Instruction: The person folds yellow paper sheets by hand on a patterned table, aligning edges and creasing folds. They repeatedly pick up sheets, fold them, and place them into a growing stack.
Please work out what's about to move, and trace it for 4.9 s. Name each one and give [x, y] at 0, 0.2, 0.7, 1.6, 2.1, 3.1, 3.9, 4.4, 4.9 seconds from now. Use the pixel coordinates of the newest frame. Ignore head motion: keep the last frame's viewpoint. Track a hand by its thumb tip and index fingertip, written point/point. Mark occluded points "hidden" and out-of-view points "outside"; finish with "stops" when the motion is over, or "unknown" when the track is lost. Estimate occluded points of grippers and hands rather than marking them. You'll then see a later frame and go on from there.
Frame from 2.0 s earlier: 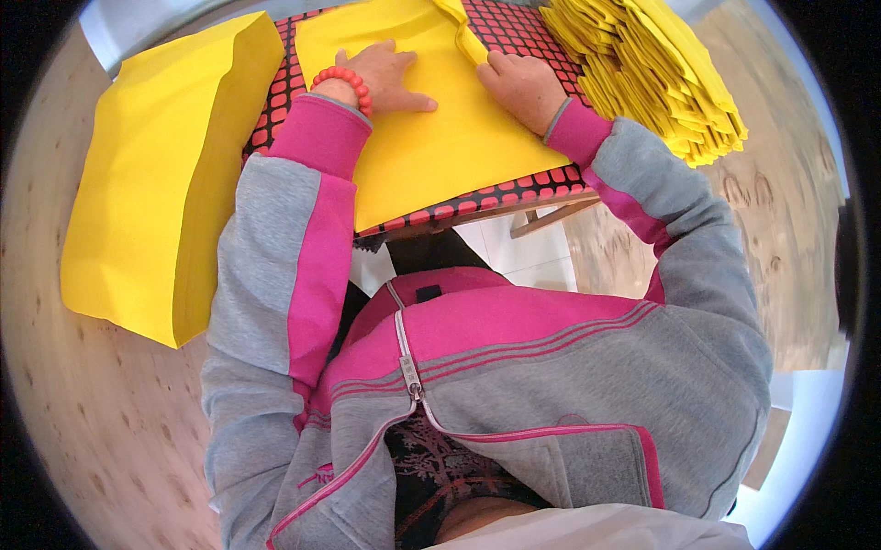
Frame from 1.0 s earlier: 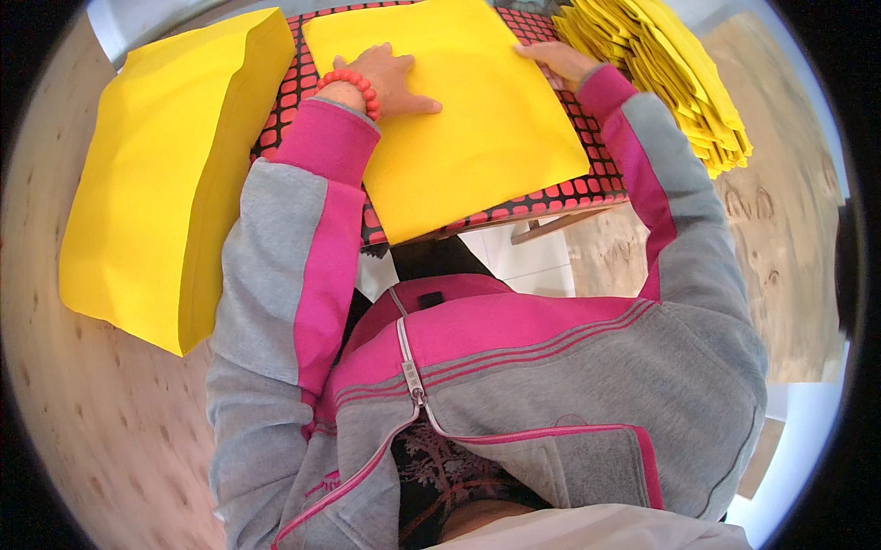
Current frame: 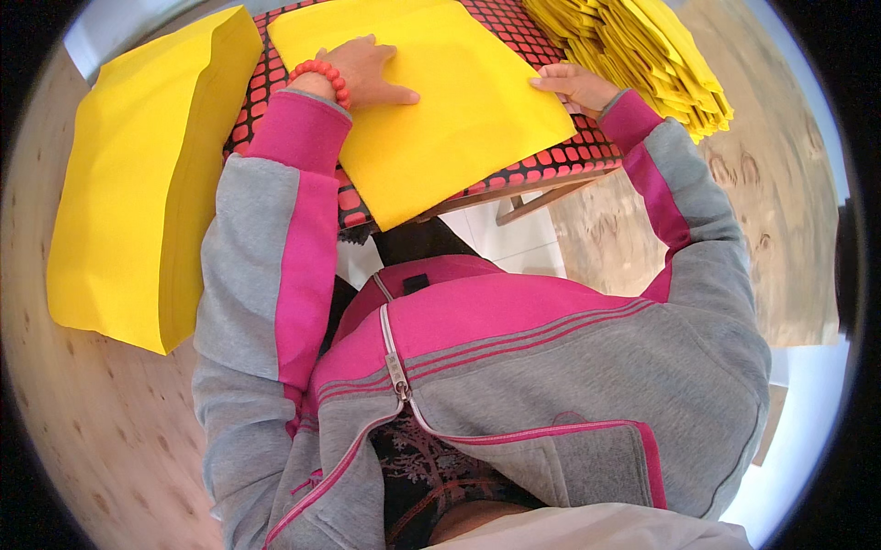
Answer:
left hand: [412, 102]/[387, 51] [412, 102]/[385, 50] [410, 101]/[382, 53] [403, 93]/[375, 51] [399, 85]/[371, 54] [365, 75]/[343, 42] [374, 83]/[350, 56] [364, 86]/[345, 59] [364, 85]/[345, 58]
right hand: [531, 81]/[530, 88] [526, 89]/[534, 88] [473, 17]/[469, 30] outside/[437, 6] outside/[455, 5] [507, 55]/[510, 68] [504, 54]/[502, 62] [460, 9]/[456, 20] [449, 0]/[447, 13]

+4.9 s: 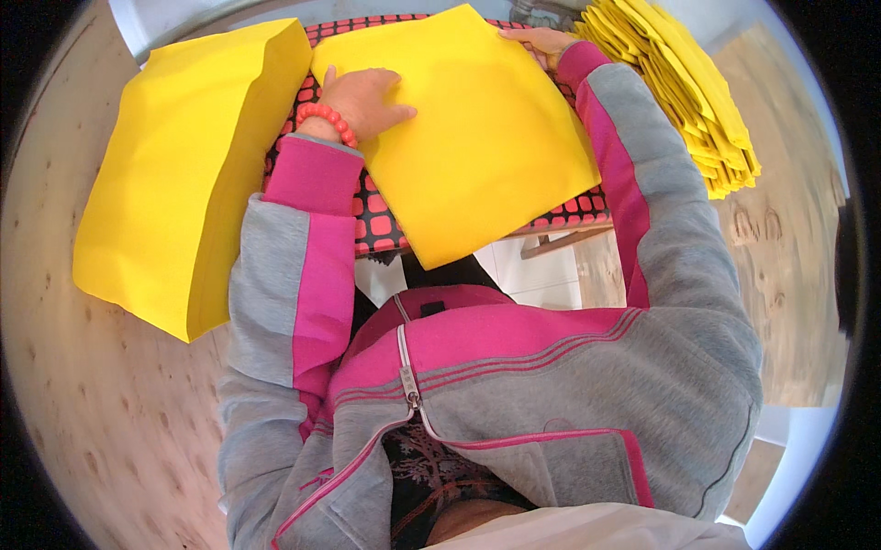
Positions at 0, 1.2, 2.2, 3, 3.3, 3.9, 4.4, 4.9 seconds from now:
yellow paper sheet: [461, 126] [460, 123] [438, 129] [495, 146] [478, 137] [464, 125] stops
left hand: [408, 111]/[392, 81] [405, 110]/[388, 79] [498, 189]/[499, 151] [449, 207]/[450, 205] [403, 211]/[417, 198] [336, 193]/[340, 175] [316, 144]/[318, 147] [316, 153]/[305, 129]
right hand: [497, 33]/[494, 45] [484, 38]/[484, 39] [556, 119]/[540, 113] [489, 231]/[485, 194] [575, 201]/[565, 170] [596, 160]/[591, 147] [586, 128]/[580, 120] [572, 121]/[580, 109]

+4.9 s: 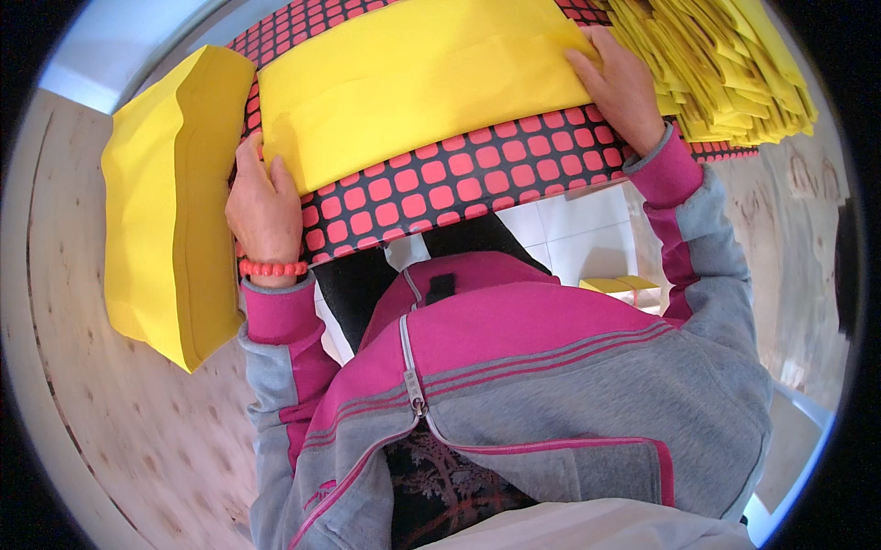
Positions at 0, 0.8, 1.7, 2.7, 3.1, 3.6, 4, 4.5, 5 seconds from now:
left hand: [276, 161]/[260, 141] [274, 171]/[258, 136] [308, 158]/[295, 117] [447, 182]/[422, 112] [423, 196]/[395, 125] [337, 215]/[284, 164] [419, 205]/[382, 137] [340, 226]/[293, 176] [430, 182]/[415, 124]
right hand: [570, 52]/[580, 35] [574, 55]/[585, 30] [584, 59]/[581, 35] [475, 131]/[474, 82] [442, 196]/[457, 113] [567, 133]/[600, 82] [476, 169]/[469, 114] [587, 130]/[610, 88] [529, 154]/[536, 97]

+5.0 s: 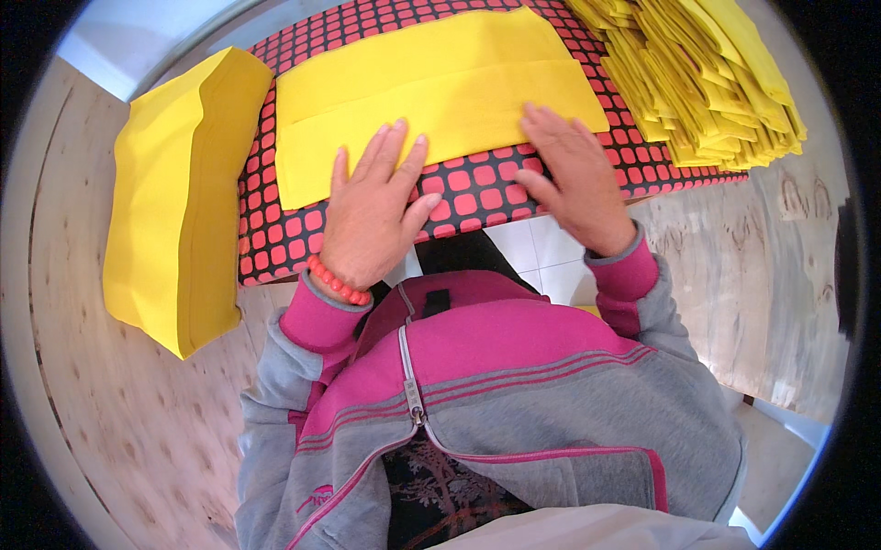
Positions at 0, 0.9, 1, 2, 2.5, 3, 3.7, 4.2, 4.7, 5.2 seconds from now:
yellow paper sheet: [434, 94] [402, 86] [402, 85] [463, 105] [429, 172] [420, 186] [441, 189] [434, 170] [429, 164] [431, 136]
left hand: [429, 196]/[419, 141] [403, 171]/[385, 151] [407, 170]/[387, 150] [352, 130]/[365, 111] [363, 257]/[415, 251] [368, 285]/[382, 256] [309, 192]/[323, 158] [371, 261]/[358, 201] [297, 259]/[312, 229] [279, 222]/[282, 213]
right hand: [523, 175]/[532, 122] [512, 134]/[493, 92] [512, 132]/[492, 92] [587, 202]/[566, 184] [439, 298]/[439, 287] [547, 191]/[539, 138] [494, 239]/[485, 229] [420, 228]/[422, 216] [546, 203]/[527, 180] [578, 125]/[574, 115]

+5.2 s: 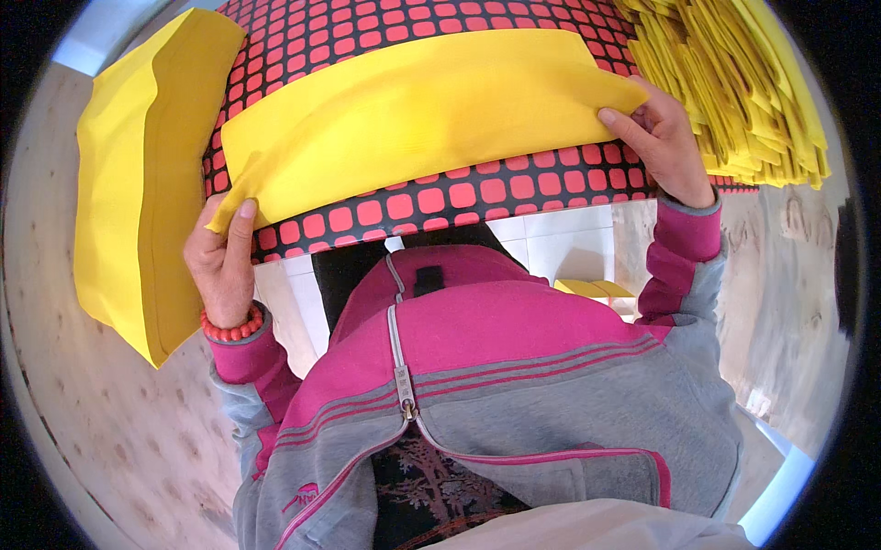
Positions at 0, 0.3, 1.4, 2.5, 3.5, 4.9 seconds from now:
yellow paper sheet: [427, 110] [410, 112] [393, 110] [399, 108] [384, 109] [420, 99]
left hand: [248, 207]/[252, 195] [254, 202]/[252, 190] [250, 172]/[250, 158] [243, 161]/[218, 135] [263, 172]/[198, 148] [437, 139]/[426, 77]
right hand: [599, 114]/[594, 100] [604, 107]/[604, 92] [595, 91]/[590, 75] [589, 76]/[596, 46] [592, 75]/[597, 48] [599, 87]/[614, 56]

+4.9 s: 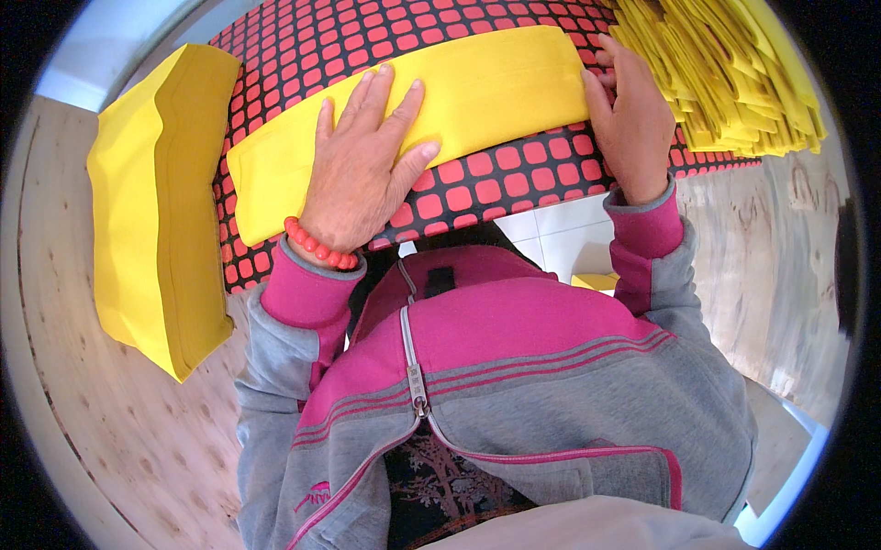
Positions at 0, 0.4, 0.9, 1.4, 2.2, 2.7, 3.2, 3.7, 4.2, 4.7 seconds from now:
yellow paper sheet: [410, 110] [421, 108] [420, 109] [394, 124] [404, 118] [417, 112] [406, 116] [408, 109] [407, 113] [395, 120]
left hand: [430, 147]/[414, 88] [423, 142]/[414, 88] [434, 148]/[413, 86] [438, 157]/[419, 92] [422, 150]/[407, 100] [425, 148]/[393, 87] [312, 223]/[276, 172] [385, 130]/[343, 79] [377, 125]/[336, 79] [312, 229]/[267, 189]
right hand: [583, 77]/[594, 44] [464, 173]/[470, 134] [547, 156]/[565, 125] [481, 85]/[470, 37] [471, 101]/[470, 47] [454, 161]/[469, 94] [571, 154]/[594, 95] [466, 82]/[465, 42] [462, 86]/[459, 42] [557, 63]/[555, 25]

